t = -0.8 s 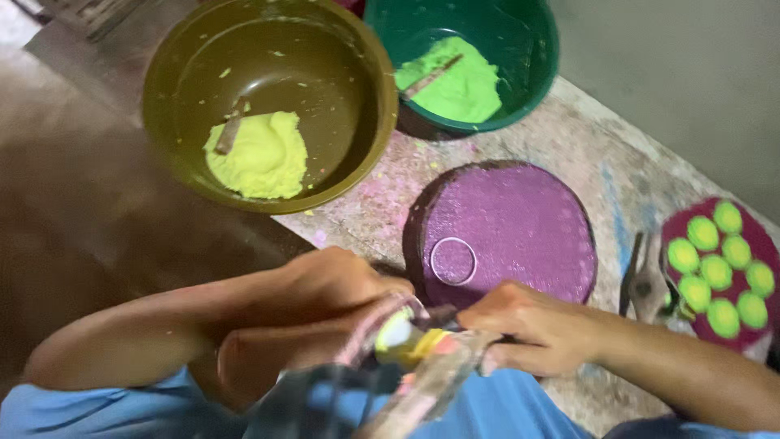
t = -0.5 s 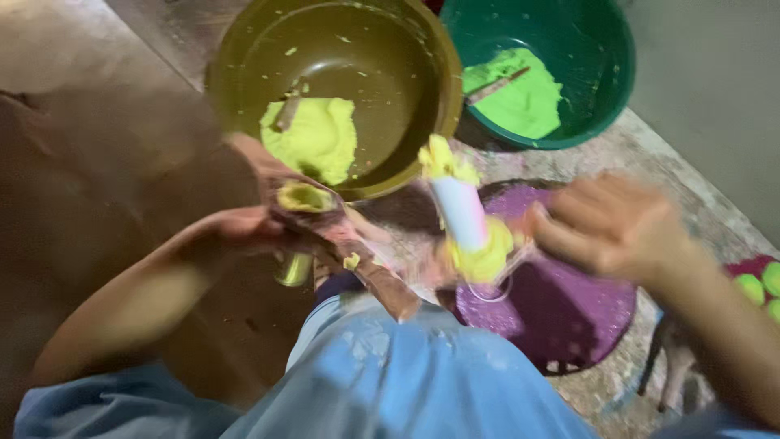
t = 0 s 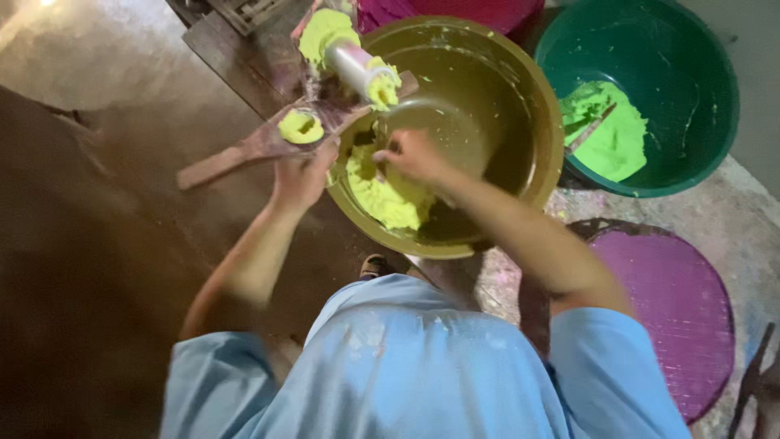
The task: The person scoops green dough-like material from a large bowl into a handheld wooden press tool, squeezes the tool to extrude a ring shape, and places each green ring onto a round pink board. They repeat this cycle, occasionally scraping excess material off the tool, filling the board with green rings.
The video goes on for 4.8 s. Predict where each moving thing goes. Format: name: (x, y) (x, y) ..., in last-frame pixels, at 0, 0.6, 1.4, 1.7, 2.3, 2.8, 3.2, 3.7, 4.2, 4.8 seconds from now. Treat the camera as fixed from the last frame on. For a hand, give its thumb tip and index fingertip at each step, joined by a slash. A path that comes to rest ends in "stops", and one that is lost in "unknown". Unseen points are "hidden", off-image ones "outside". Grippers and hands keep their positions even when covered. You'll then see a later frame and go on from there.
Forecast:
wooden press handle with dough cylinder: (296, 130) (335, 138) (393, 162) (379, 163) (381, 128) (383, 157) (356, 151) (335, 111) (299, 62) (561, 313)
wooden press handle with white plunger: (331, 39) (358, 55) (457, 106) (449, 120) (418, 26) (464, 107) (431, 101) (383, 32) outside outside
flat wooden spatula: (380, 149) (406, 153) (452, 160) (419, 172) (434, 135) (418, 144) (399, 154) (406, 117) (354, 159) (363, 211)
left hand: (334, 142)/(333, 133) (363, 142)/(357, 121) (405, 175)/(404, 119) (400, 173)/(409, 150) (402, 124)/(391, 95) (407, 160)/(416, 106) (376, 161)/(386, 123) (374, 117)/(380, 80) (335, 91)/(338, 70) (583, 358)/(579, 320)
right hand: (375, 158)/(383, 159) (425, 180)/(411, 176) (486, 176)/(484, 171) (461, 200)/(451, 180) (453, 191)/(452, 175) (435, 187)/(441, 182) (478, 197)/(470, 180) (457, 164)/(454, 138) (398, 192)/(391, 162) outside

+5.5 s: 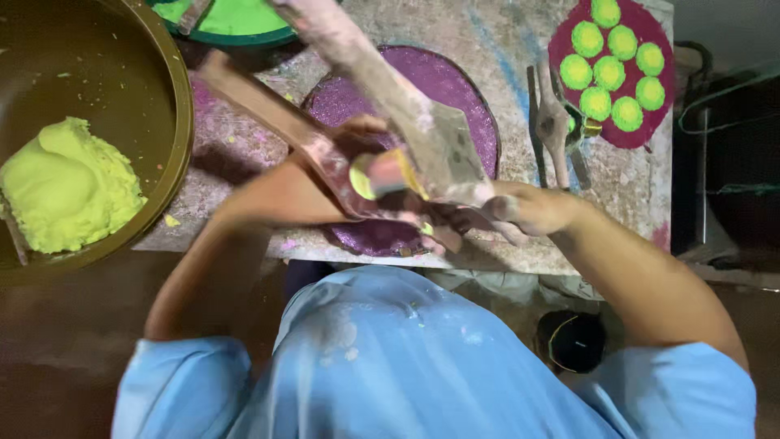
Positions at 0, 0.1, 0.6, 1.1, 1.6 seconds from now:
wooden press handle with dough cylinder: (356, 178) (373, 193) (380, 193) (333, 191) (336, 160)
wooden press handle with white plunger: (433, 152) (441, 162) (422, 159) (369, 169) (384, 157)
left hand: (387, 206)/(412, 140) (266, 183)/(323, 47) (279, 135)/(286, 95) (233, 115)/(249, 103) (257, 94)/(281, 85)
right hand: (494, 203)/(431, 192) (500, 205)/(437, 219) (481, 177)/(451, 211) (416, 189)/(419, 223) (420, 181)/(421, 196)

